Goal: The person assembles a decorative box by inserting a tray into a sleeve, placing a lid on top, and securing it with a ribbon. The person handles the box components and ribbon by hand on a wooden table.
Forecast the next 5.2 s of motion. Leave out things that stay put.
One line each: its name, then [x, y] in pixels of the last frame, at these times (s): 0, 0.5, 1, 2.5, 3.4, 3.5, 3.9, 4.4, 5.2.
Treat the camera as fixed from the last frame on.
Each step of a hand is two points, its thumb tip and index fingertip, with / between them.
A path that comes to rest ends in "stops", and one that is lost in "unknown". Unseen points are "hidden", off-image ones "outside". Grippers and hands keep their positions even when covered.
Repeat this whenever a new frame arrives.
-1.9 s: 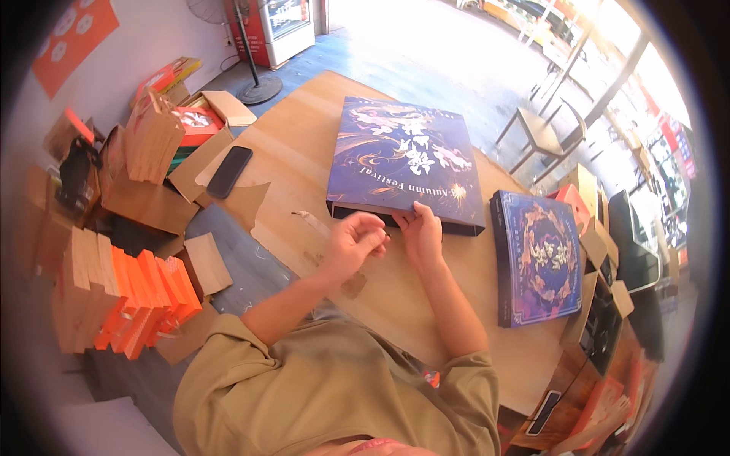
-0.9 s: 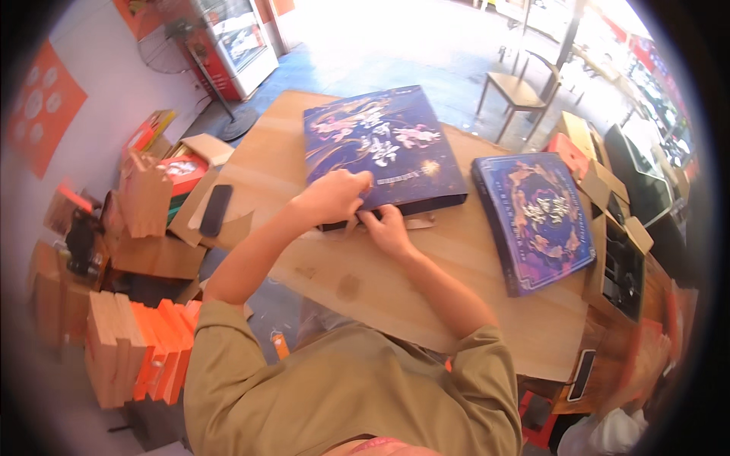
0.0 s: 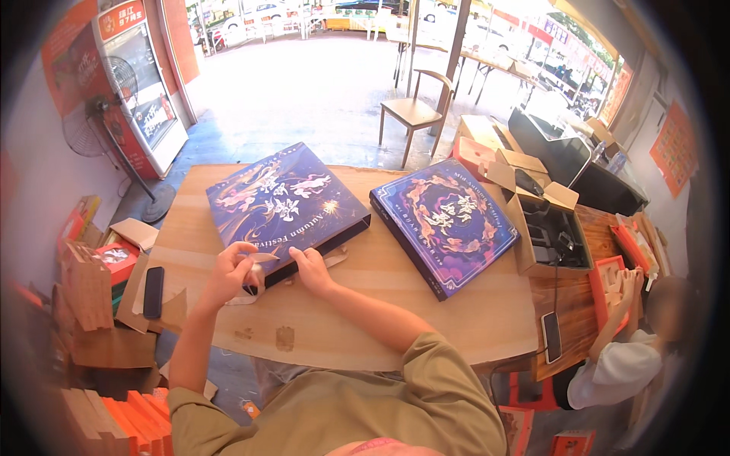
beige ribbon handle: [253, 277] [280, 291] [256, 296] [267, 254] [273, 241] [275, 241] hidden hidden [288, 213]
left hand: [250, 259]/[254, 257] [271, 319]/[262, 308] [230, 337]/[231, 332] [324, 220]/[308, 232] [322, 223]/[306, 227] [322, 224]/[306, 230] [303, 243]/[301, 228] [297, 240]/[299, 221] [271, 205]/[267, 206]
right hand: [290, 247]/[282, 254] [310, 232]/[295, 231] [343, 214]/[333, 212] [324, 230]/[321, 218] [315, 233]/[308, 232] [315, 234]/[308, 236] [311, 240]/[311, 247] [310, 236]/[309, 237] [305, 241]/[309, 237]

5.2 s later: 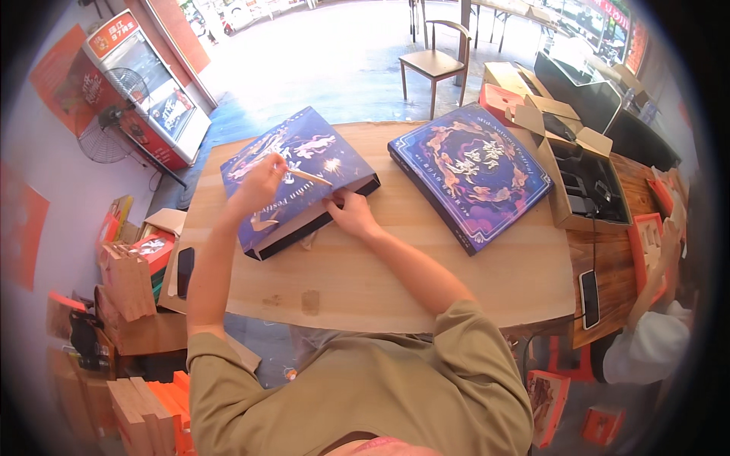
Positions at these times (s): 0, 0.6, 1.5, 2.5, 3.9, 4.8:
purple printed gift bag sleeve: [299, 174] [294, 169] [296, 171] [280, 170] [256, 175] [261, 173]
purple mooncake box with rabbit ring design: [473, 172] [473, 172] [473, 172] [470, 166] [505, 233] [480, 259]
beige ribbon handle: [303, 176] [301, 198] [311, 195] [280, 173] [279, 187] [283, 184]
left hand: [285, 170]/[282, 172] [272, 216]/[270, 194] [253, 243]/[228, 217] [257, 219]/[258, 203] [284, 226]/[279, 213] [283, 223]/[281, 211]
right hand: [327, 201]/[332, 198] [336, 202]/[342, 198] [348, 203]/[350, 194] [432, 214]/[434, 185] [488, 314]/[499, 311] [481, 308]/[495, 297]

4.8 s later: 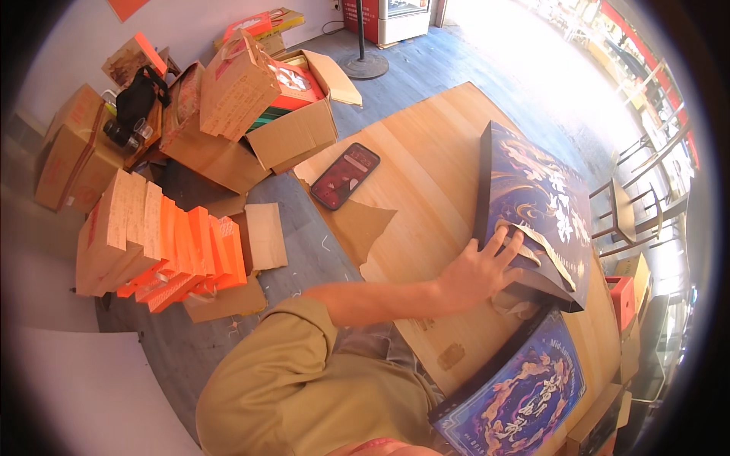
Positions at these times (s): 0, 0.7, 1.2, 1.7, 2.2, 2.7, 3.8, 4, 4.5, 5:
purple printed gift bag sleeve: [536, 211] [557, 231] [568, 246] [565, 240] [564, 236] [561, 242] [565, 244] stops
purple mooncake box with rabbit ring design: [519, 399] [505, 383] [505, 376] [508, 388] [537, 382] [514, 368] [549, 376] [548, 371] stops
beige ribbon handle: [542, 250] [556, 248] [558, 251] [543, 253] [550, 264] [548, 263] [555, 283] [557, 285] [557, 287] [556, 292]
left hand: [502, 273]/[513, 263] [499, 273]/[531, 258] [491, 277]/[531, 257] [489, 263]/[518, 259] [502, 274]/[522, 270] [489, 276]/[524, 271] [499, 306]/[534, 300] [501, 304]/[534, 300] [493, 310]/[532, 309] [497, 306]/[530, 311]
right hand: [498, 444]/[507, 442] [498, 449]/[500, 433] [517, 439]/[521, 420] [515, 452]/[519, 432] outside/[506, 431] outside/[500, 441] [502, 417]/[509, 401] [485, 425]/[489, 397] [515, 454]/[519, 453] [516, 444]/[519, 435]

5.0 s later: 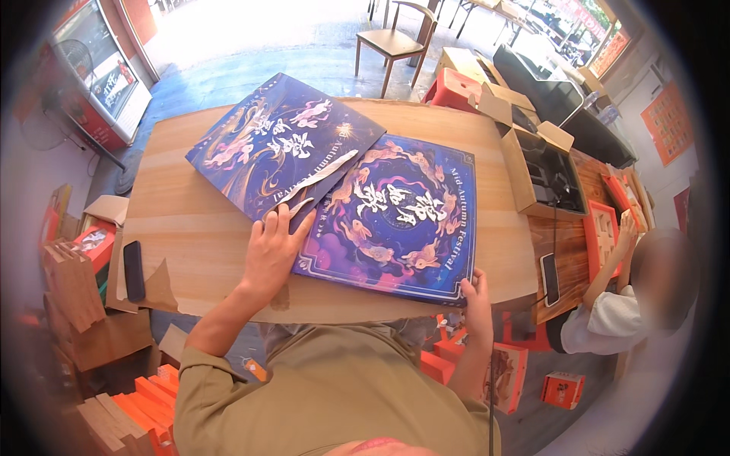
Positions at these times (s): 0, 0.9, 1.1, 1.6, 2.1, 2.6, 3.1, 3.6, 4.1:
purple printed gift bag sleeve: [282, 145] [282, 143] [282, 142] [280, 144] [314, 170] [354, 205] [371, 212] [383, 215] [357, 195]
purple mooncake box with rabbit ring design: [395, 213] [393, 213] [392, 213] [391, 215] [418, 222] [440, 230] hidden hidden hidden
beige ribbon handle: [316, 178] [309, 177] [309, 182] [312, 181] [353, 201] [406, 228] [424, 238] [424, 238] [356, 183]
left hand: [287, 237]/[312, 211] [282, 236]/[282, 228] [283, 239]/[284, 230] [272, 235]/[275, 216] [223, 163]/[228, 165] [266, 209]/[271, 185] [282, 239]/[274, 201] [275, 244]/[260, 217] [316, 264]/[296, 251]
right hand: [462, 279]/[460, 268] [450, 289]/[445, 277] [453, 291]/[447, 281] [447, 293]/[442, 281] [439, 295]/[440, 278] [446, 274]/[438, 257] [439, 269]/[430, 253] [424, 277]/[432, 249] [381, 349]/[401, 293]

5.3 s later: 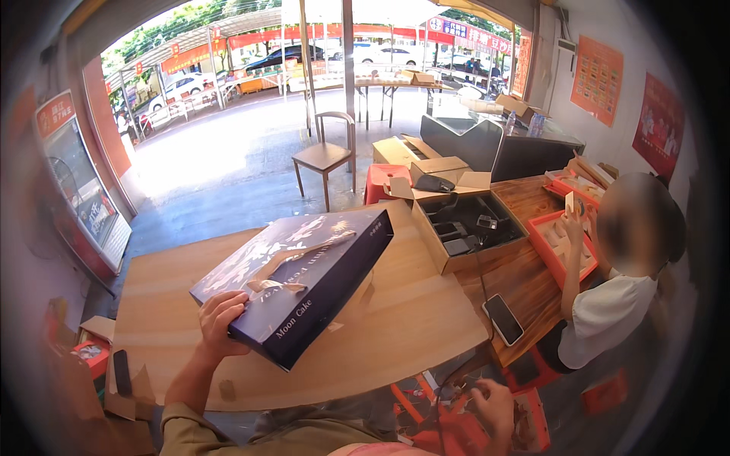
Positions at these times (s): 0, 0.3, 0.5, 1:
purple printed gift bag sleeve: [294, 279] [356, 293] [373, 309] [377, 303]
beige ribbon handle: [291, 256] [361, 275] [372, 297] [374, 292]
left hand: [256, 323]/[241, 306] [299, 330]/[294, 313] [310, 343]/[309, 327] [313, 321]/[311, 287]
right hand: [473, 392]/[479, 384] [468, 329]/[496, 296] [453, 336]/[464, 307] [445, 338]/[447, 316]

